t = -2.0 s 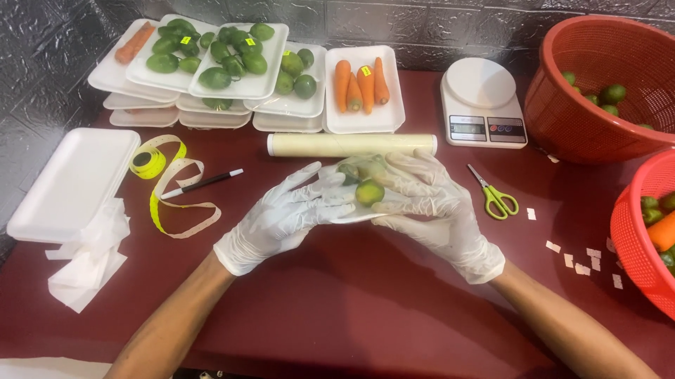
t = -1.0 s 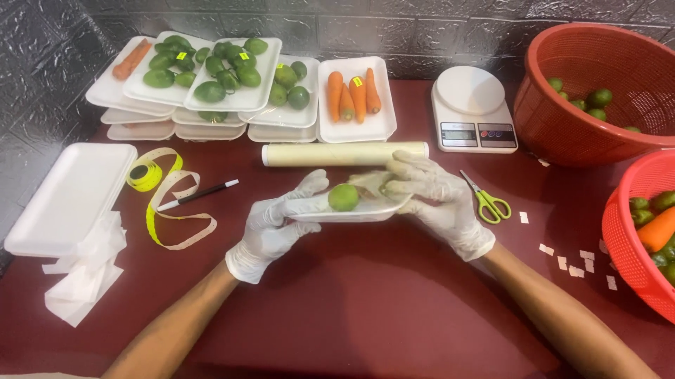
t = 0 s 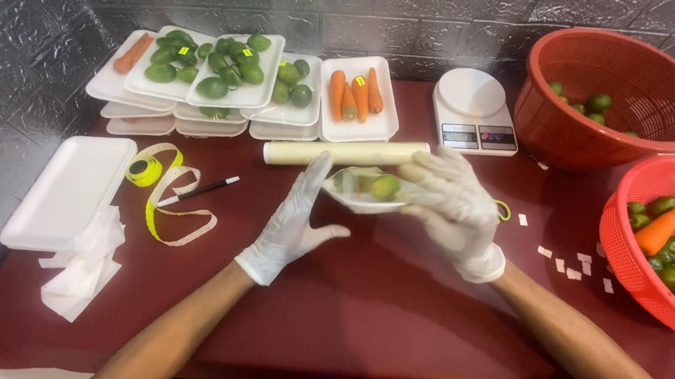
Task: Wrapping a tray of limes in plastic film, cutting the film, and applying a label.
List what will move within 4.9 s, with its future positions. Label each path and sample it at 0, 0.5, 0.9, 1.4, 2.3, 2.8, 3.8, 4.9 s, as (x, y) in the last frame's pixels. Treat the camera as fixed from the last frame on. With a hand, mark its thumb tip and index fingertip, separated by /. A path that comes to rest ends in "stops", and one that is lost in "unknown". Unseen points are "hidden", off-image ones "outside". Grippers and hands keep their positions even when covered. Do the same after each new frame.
white foam tray of limes wrapped in film: (371, 189) (353, 172) (355, 181) (350, 179) (360, 185) (361, 188) (367, 198) (374, 199)
left hand: (350, 233)/(328, 162) (311, 182)/(316, 163) (319, 189)/(324, 168) (319, 196)/(305, 149) (326, 205)/(324, 174) (331, 208)/(333, 179) (353, 226)/(353, 192) (351, 232)/(365, 217)
right hand: (405, 204)/(401, 191) (402, 208)/(410, 172) (395, 190)/(397, 182) (395, 194)/(400, 176) (390, 201)/(395, 178) (381, 201)/(386, 190) (365, 215)/(371, 201) (353, 232)/(351, 208)

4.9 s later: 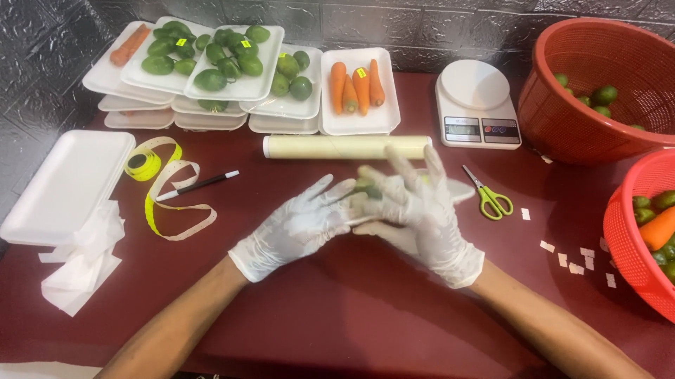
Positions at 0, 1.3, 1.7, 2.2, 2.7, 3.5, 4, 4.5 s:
white foam tray of limes wrapped in film: (374, 194) (370, 186) (369, 192) (365, 193) (353, 192) (353, 192) (353, 212) (346, 226)
left hand: (352, 227)/(366, 212) (340, 199)/(341, 169) (348, 204)/(350, 178) (341, 213)/(343, 187) (351, 224)/(347, 191) (346, 225)/(337, 194) (321, 189)/(327, 175) (321, 196)/(326, 174)
right hand: (353, 227)/(351, 203) (372, 214)/(383, 200) (368, 213)/(374, 213) (367, 222)/(387, 211) (370, 218)/(367, 211) (366, 218)/(361, 214) (337, 276)/(320, 263) (383, 195)/(378, 166)

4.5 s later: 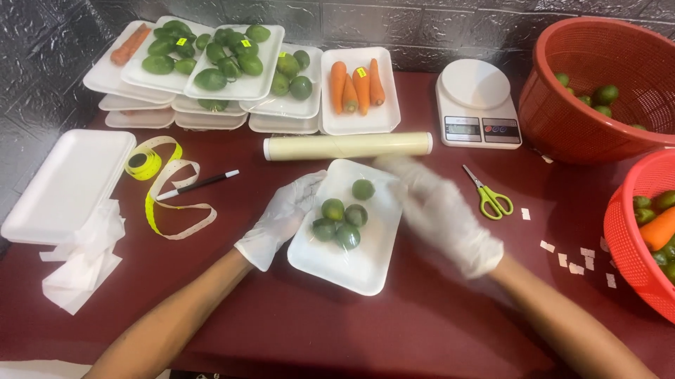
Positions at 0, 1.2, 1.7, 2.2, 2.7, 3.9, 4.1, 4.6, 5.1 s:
white foam tray of limes wrapped in film: (348, 225) (396, 244) stops
roll of yellow labels with trailing backing strip: (142, 163) (142, 163) (142, 163) (120, 166) (105, 173) (110, 168) (112, 168) (115, 167) (130, 162)
small yellow label sticker: hidden hidden hidden hidden hidden (310, 193) (310, 189) (320, 197) (389, 182)
left hand: (323, 196)/(328, 173) (237, 165)/(238, 142) (169, 205)/(184, 191) (208, 206)/(184, 211) (273, 213)/(280, 206) (298, 208)/(300, 194) (299, 201)/(300, 187) (310, 212)/(313, 195) (295, 189)/(292, 181)
right hand: (385, 195)/(380, 166) (439, 197)/(441, 204) (462, 193)/(467, 207) (461, 175)/(469, 172) (307, 220)/(307, 201) (317, 172)/(334, 212) (315, 194)/(336, 199) (315, 211)/(320, 190) (380, 204)/(382, 196)

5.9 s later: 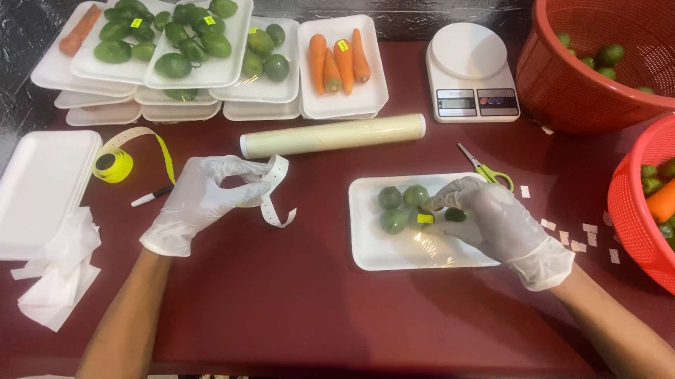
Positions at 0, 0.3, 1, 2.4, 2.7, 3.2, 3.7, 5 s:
black marker with white end: (160, 193) (160, 193) (160, 193) (351, 280) (352, 253) (375, 312) (541, 202) (495, 217)
left hand: (276, 194)/(273, 179) (244, 169)/(249, 160) (218, 142)/(203, 123) (346, 276)/(367, 255) (347, 259)/(353, 243) (364, 323)/(376, 281) (336, 239)/(343, 202) (333, 224)/(339, 229)
right hand: (434, 227)/(429, 206) (439, 235)/(436, 218) (440, 255)/(428, 211) (378, 328)/(385, 273) (389, 253)/(392, 247) (359, 303)/(348, 256) (508, 192)/(523, 199) (447, 218)/(442, 208)

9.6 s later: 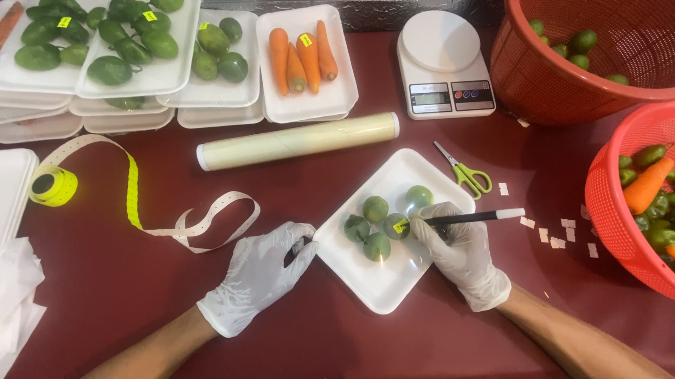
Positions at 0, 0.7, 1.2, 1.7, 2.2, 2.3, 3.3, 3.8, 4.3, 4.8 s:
black marker with white end: (467, 218) (469, 215) (470, 212) (467, 273) (420, 290) (418, 290) (403, 324) (351, 255) (300, 201) (301, 201)
left hand: (308, 246)/(307, 244) (309, 246)/(308, 241) (308, 246)/(308, 242) (303, 221)/(311, 215) (335, 279)/(348, 261) (336, 283)/(348, 265) (357, 326)/(372, 287) (323, 260)/(336, 246) (291, 213)/(278, 193) (313, 239)/(309, 221)
right hand: (414, 222)/(416, 224) (417, 218)/(417, 223) (417, 217)/(418, 224) (417, 252)/(424, 251) (390, 284)/(389, 279) (387, 286)/(386, 279) (376, 319)/(377, 310) (383, 290)/(386, 250) (452, 173)/(450, 159) (462, 167)/(449, 160)

